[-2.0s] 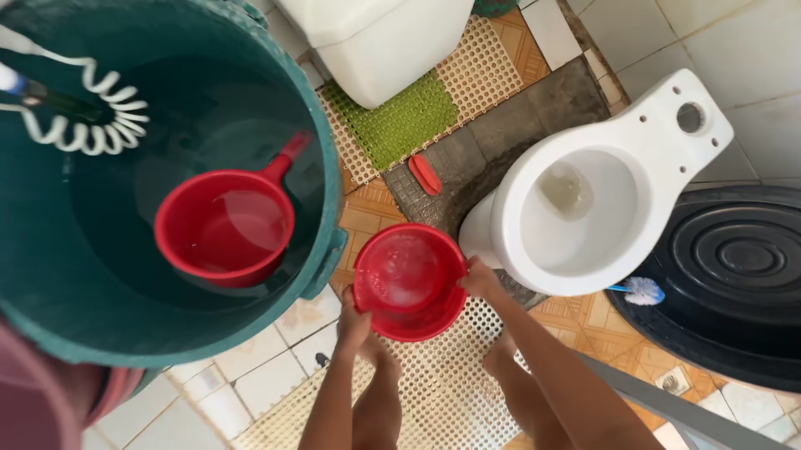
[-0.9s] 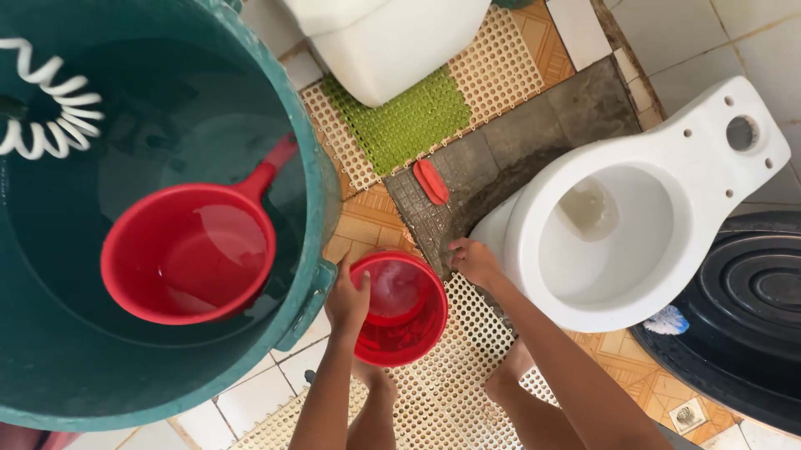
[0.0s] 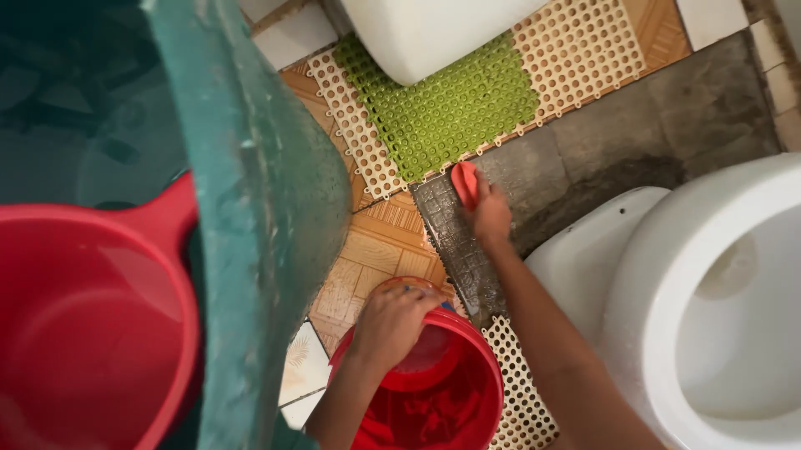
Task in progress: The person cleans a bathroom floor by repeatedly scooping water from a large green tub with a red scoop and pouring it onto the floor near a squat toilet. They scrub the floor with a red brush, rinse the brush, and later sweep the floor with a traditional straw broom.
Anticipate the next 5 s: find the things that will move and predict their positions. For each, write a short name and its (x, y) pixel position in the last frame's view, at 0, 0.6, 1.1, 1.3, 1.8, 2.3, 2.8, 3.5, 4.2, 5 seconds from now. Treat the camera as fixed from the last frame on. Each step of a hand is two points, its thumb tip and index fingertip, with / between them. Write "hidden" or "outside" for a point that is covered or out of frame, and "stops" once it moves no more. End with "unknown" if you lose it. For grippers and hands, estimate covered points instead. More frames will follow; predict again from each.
small red basin: (419, 385) (420, 380) (422, 383) (421, 382) (418, 383) (417, 374) (415, 368) (416, 379) (413, 386) (417, 361)
red scrub brush: (467, 186) (453, 189) (440, 206) (437, 221) (452, 252) (548, 182) (547, 158) (473, 231) (450, 250) (550, 149)
right hand: (459, 210)/(479, 171) (451, 205)/(465, 181) (436, 220)/(450, 195) (436, 234)/(448, 210) (453, 276)/(465, 259) (534, 186)/(551, 196) (532, 165)/(554, 166) (472, 248)/(484, 236) (454, 269)/(461, 244) (533, 161)/(546, 169)

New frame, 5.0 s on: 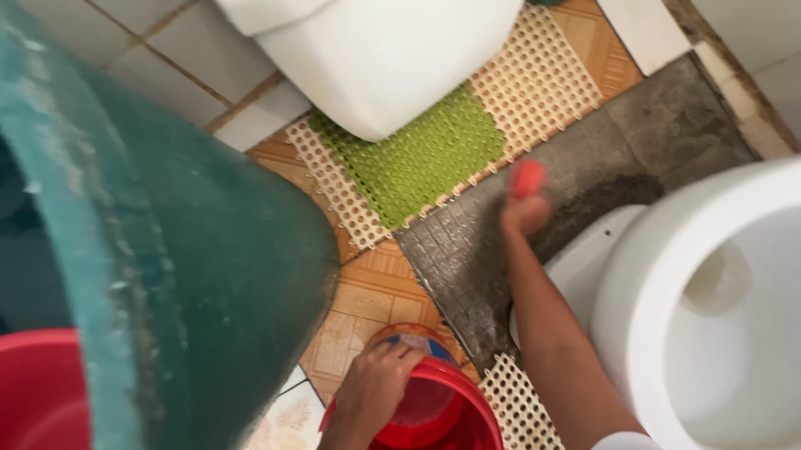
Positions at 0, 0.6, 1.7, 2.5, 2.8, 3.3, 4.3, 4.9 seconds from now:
small red basin: (416, 415) (411, 439) outside stops
red scrub brush: (527, 180) (462, 245) (459, 265) stops
red water scoop with handle: (38, 394) (38, 394) (38, 394) (38, 394) (38, 394) (38, 394) (60, 447) outside
right hand: (513, 194)/(527, 199) (456, 271)/(484, 229) unknown

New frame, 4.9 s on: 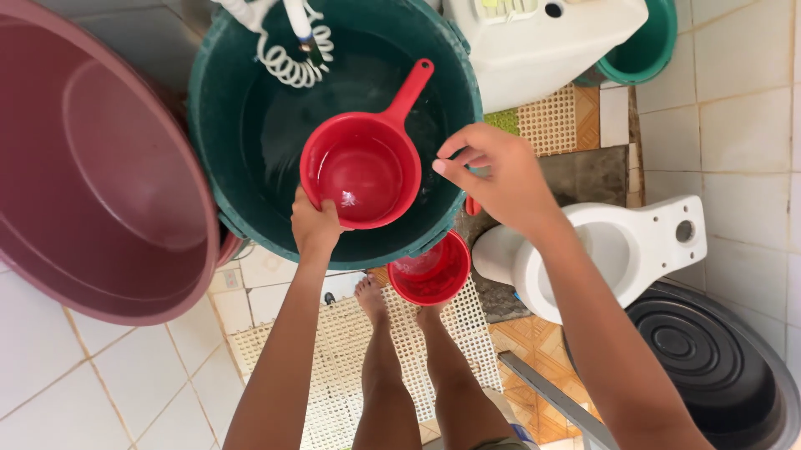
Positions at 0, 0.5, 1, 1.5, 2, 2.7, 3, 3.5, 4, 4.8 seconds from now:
red water scoop with handle: (360, 170) (341, 164) (327, 159) (336, 166) (419, 174) (612, 226) (626, 259) (582, 297) (625, 259) (404, 99)
left hand: (326, 201)/(310, 182) (301, 192)/(287, 171) (289, 187)/(274, 168) (292, 188)/(284, 150) (369, 187)/(366, 141) (574, 198)/(583, 167) (617, 219)/(617, 201) (632, 245)/(630, 237) (616, 231)/(607, 233) (338, 128)/(335, 130)
right hand: (437, 166)/(440, 156) (368, 273)/(371, 237) (399, 272)/(396, 240) (399, 135)/(389, 101) (426, 186)/(421, 178) (641, 226)/(685, 194) (651, 275)/(653, 283) (611, 327)/(605, 349) (641, 299)/(626, 321) (443, 173)/(448, 147)

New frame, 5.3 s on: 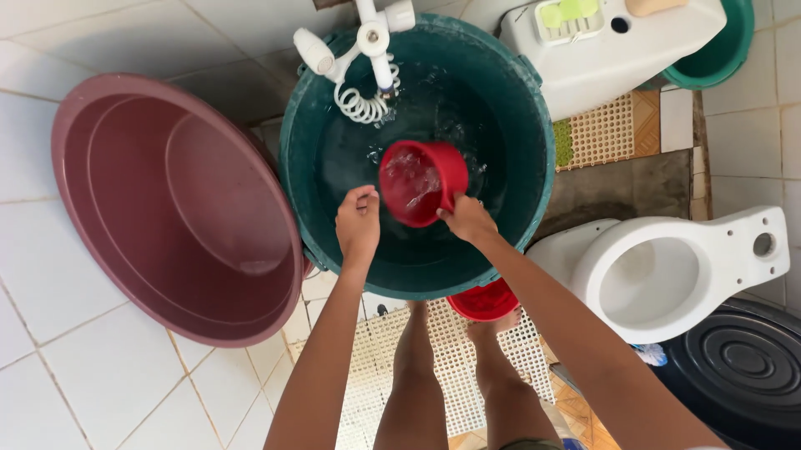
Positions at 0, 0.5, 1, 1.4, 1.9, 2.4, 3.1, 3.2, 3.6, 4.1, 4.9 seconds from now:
red water scoop with handle: (422, 183) (508, 198) (775, 298) outside outside (704, 202) (447, 131) (443, 145) (420, 173) (566, 209) outside
left hand: (373, 194)/(373, 190) (503, 189)/(499, 185) outside/(759, 266) outside outside/(774, 267) (745, 205)/(713, 174) (358, 167)/(373, 160) (338, 172)/(349, 166) (346, 182)/(363, 177) (555, 198)/(557, 189) outside/(784, 282)
right hand: (435, 214)/(449, 206) (544, 265)/(547, 273) (766, 375)/(757, 377) (793, 404)/(786, 406) (747, 373)/(775, 377) (668, 276)/(675, 280) (476, 185)/(477, 172) (466, 187)/(466, 175) (449, 199)/(449, 217) (593, 276)/(584, 287) (781, 408)/(776, 409)

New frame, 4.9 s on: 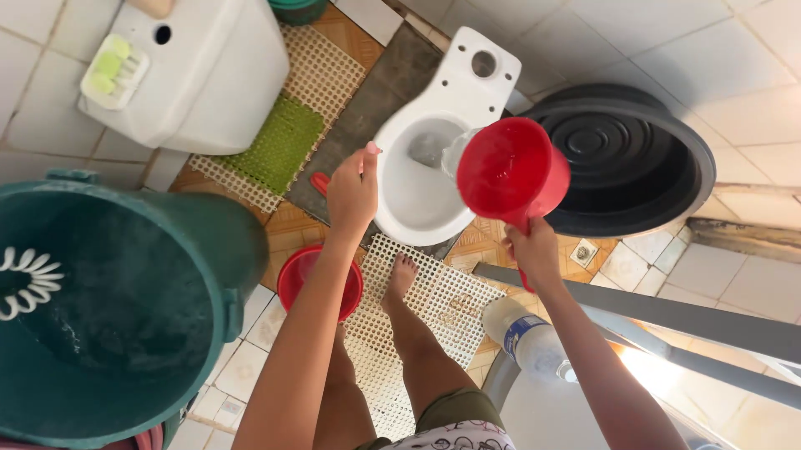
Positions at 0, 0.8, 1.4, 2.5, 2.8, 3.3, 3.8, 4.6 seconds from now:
red water scoop with handle: (512, 170) (457, 134) (82, 299) (18, 372) outside (271, 220) (348, 193) (371, 160)
left hand: (372, 144)/(380, 158) (282, 182)/(304, 185) (61, 350)/(86, 330) (39, 395)/(36, 390) (6, 367)/(28, 344) (174, 272)/(198, 259) (198, 250)/(227, 238) (274, 225)/(283, 230)
right hand: (507, 227)/(510, 229) (456, 204)/(463, 204) (189, 319)/(192, 298) (117, 359)/(140, 361) (133, 338)/(156, 341) (331, 258)/(345, 265) (385, 231)/(396, 235) (407, 209)/(408, 217)

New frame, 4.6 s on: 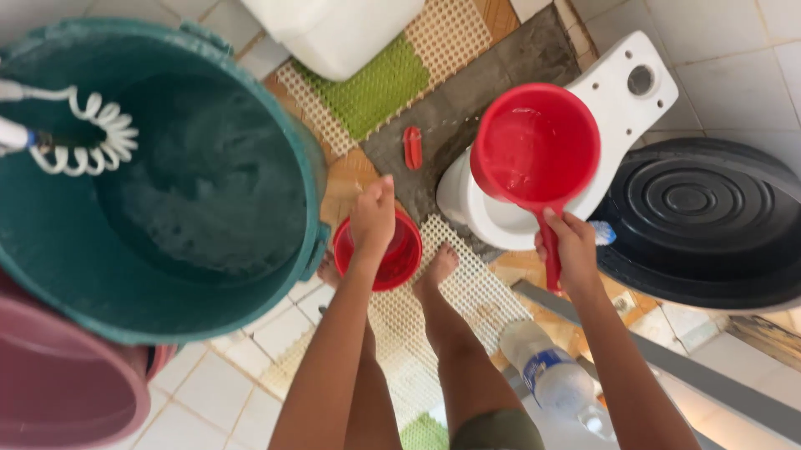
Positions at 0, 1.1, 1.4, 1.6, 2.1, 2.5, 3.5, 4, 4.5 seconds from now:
red scrub brush: (413, 148) (413, 148) (400, 149) (387, 153) (368, 156) (366, 172) (357, 231) (368, 227) (372, 233)
red water scoop with handle: (536, 146) (555, 116) (559, 110) (533, 121) (455, 211) (338, 202) (222, 220) stops
left hand: (393, 178)/(388, 185) (411, 148)/(410, 147) (399, 150)/(400, 151) (384, 155)/(385, 153) (366, 164)/(367, 156) (356, 198)/(360, 190) (347, 209)/(344, 221) (352, 205)/(358, 210) (359, 212)/(368, 210)

